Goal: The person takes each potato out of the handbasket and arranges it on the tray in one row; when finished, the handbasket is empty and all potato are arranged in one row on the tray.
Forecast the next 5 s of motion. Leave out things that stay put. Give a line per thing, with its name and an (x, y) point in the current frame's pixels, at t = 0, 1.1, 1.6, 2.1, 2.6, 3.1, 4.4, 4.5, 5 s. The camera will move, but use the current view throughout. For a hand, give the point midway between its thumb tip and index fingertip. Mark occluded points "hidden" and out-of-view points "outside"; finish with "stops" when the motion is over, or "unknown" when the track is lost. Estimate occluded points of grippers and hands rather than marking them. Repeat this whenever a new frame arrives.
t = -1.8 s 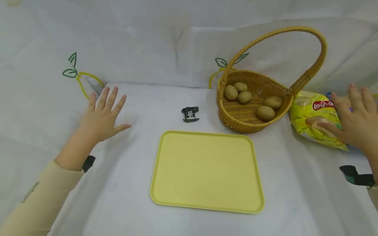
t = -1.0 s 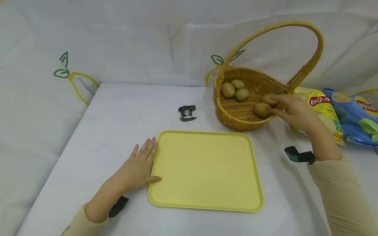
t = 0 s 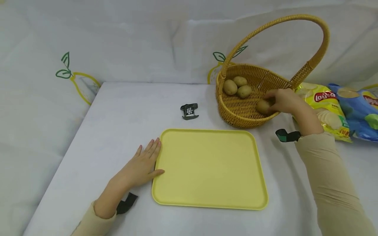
brown potato: (264, 107) (258, 96) (240, 100) (205, 110) (176, 126) (175, 130) (170, 132) stops
right hand: (270, 104) (265, 96) (248, 99) (213, 111) (183, 125) (181, 128) (179, 130) (181, 130) (201, 125)

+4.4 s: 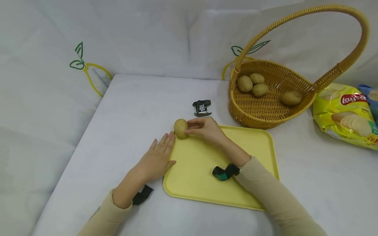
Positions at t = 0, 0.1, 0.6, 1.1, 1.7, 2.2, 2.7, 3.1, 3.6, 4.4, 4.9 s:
brown potato: (291, 98) (291, 98) (291, 98) (291, 98) (291, 98) (291, 99) (290, 99) (287, 99) (268, 106) (258, 108) (250, 105)
right hand: (191, 127) (193, 127) (214, 124) (251, 109) (289, 95) (292, 92) (289, 94) (290, 96) (272, 104) (262, 108) (254, 106)

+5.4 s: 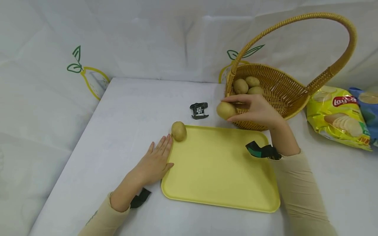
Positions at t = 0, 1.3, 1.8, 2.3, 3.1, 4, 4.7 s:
brown potato: (226, 110) (196, 133) stops
right hand: (230, 111) (201, 132) (201, 131) (202, 125) (241, 92) (264, 84) (260, 91)

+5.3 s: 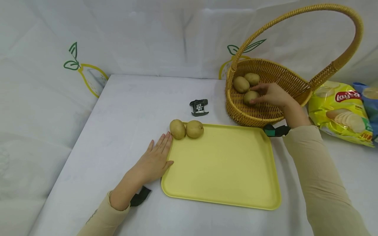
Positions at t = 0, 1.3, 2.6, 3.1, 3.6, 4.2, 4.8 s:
brown potato: (251, 98) (237, 98) (211, 127) (211, 131) stops
right hand: (254, 95) (242, 97) (216, 126) (215, 130) stops

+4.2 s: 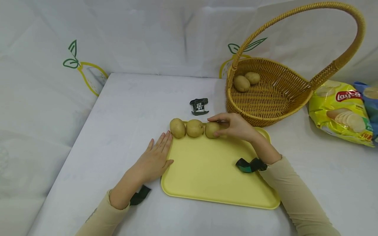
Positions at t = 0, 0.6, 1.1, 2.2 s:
right hand: (216, 128) (214, 128) (219, 121) (257, 70)

